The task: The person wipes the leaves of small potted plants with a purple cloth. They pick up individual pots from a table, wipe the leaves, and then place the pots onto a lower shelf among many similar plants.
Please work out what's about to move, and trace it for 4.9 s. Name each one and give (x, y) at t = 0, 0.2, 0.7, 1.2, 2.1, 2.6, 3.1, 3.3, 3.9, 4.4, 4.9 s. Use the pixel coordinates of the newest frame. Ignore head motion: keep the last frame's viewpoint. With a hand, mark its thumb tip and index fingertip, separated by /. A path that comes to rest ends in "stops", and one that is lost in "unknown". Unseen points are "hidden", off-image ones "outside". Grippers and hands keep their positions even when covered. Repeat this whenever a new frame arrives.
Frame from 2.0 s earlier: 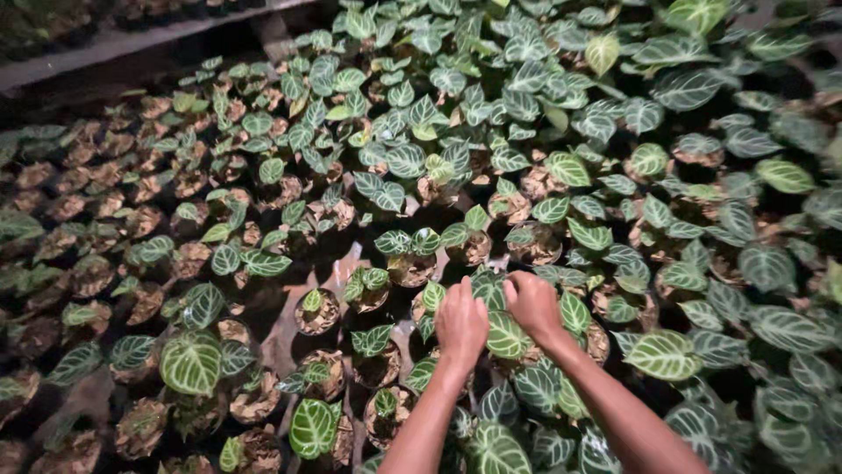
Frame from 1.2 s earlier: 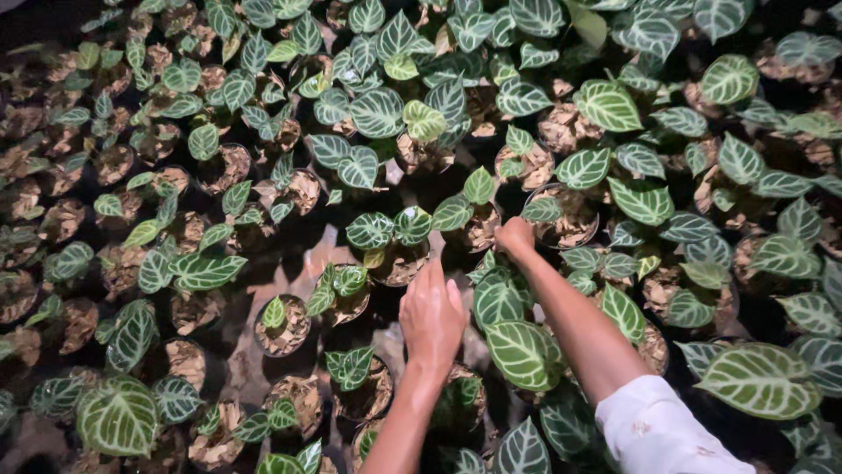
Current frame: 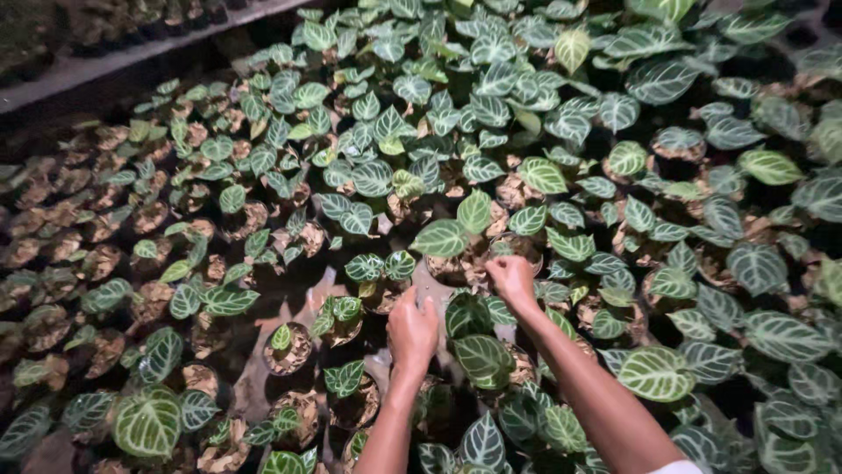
small two-leaf plant in black pot: (460, 258) (468, 280) outside hidden hidden hidden hidden hidden hidden hidden hidden
left hand: (428, 298)/(412, 286) (426, 311)/(409, 299) (411, 456)/(410, 401) outside unknown
right hand: (487, 263)/(491, 269) (503, 281)/(504, 284) (536, 413)/(528, 422) outside unknown

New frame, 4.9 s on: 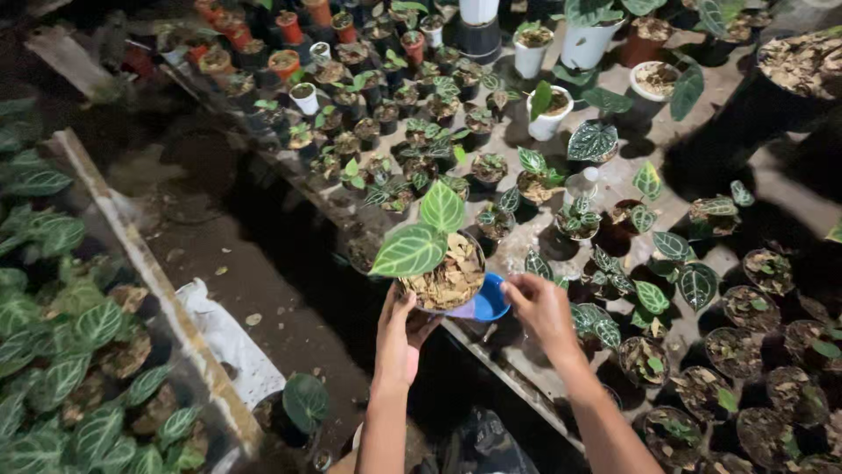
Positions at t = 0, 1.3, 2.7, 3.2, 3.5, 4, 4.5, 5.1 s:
small two-leaf plant in black pot: (439, 266) (419, 278) (445, 232) (456, 191) (468, 186) (477, 201) (469, 194) (465, 203)
purple cloth: (463, 309) (469, 308) (496, 194) (427, 128) (408, 142) (448, 104) (463, 155) (435, 145)
left hand: (410, 295)/(405, 273) (396, 300)/(394, 290) (420, 253)/(415, 240) (438, 210)/(431, 192) (445, 211)/(441, 196) (444, 215)/(448, 200) (439, 208)/(441, 191) (435, 206)/(446, 193)
right hand: (504, 289)/(505, 285) (471, 317)/(474, 307) (508, 198)/(509, 194) (438, 145)/(442, 134) (415, 157)/(420, 149) (468, 121)/(477, 106) (477, 160)/(491, 149) (454, 157)/(456, 143)

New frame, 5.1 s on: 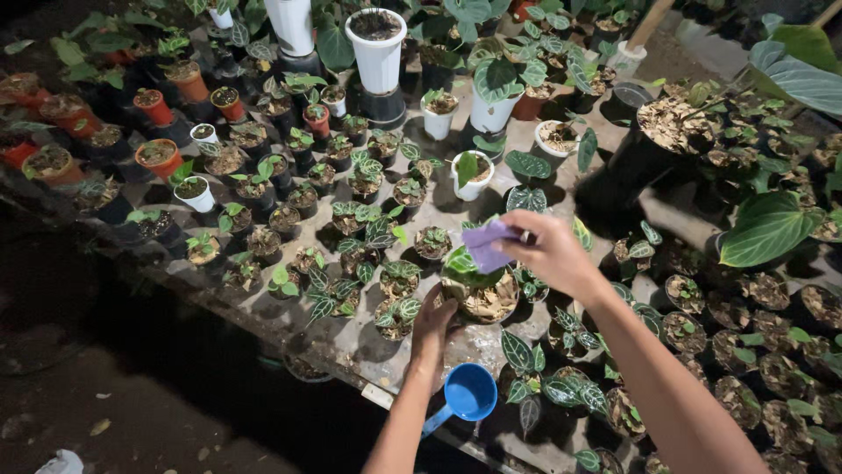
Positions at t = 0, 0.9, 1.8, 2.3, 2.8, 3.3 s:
purple cloth: (489, 245) (516, 239) (549, 209) (553, 223) (520, 247) (543, 232)
left hand: (456, 303)/(445, 282) (446, 307)/(459, 306) (437, 307)/(444, 298) (445, 305)/(455, 299) (442, 301)/(452, 296) (434, 306)/(443, 300)
right hand: (500, 248)/(492, 233) (526, 241)/(521, 229) (586, 205)/(563, 196) (559, 220)/(555, 202) (519, 251)/(516, 221) (541, 229)/(540, 209)

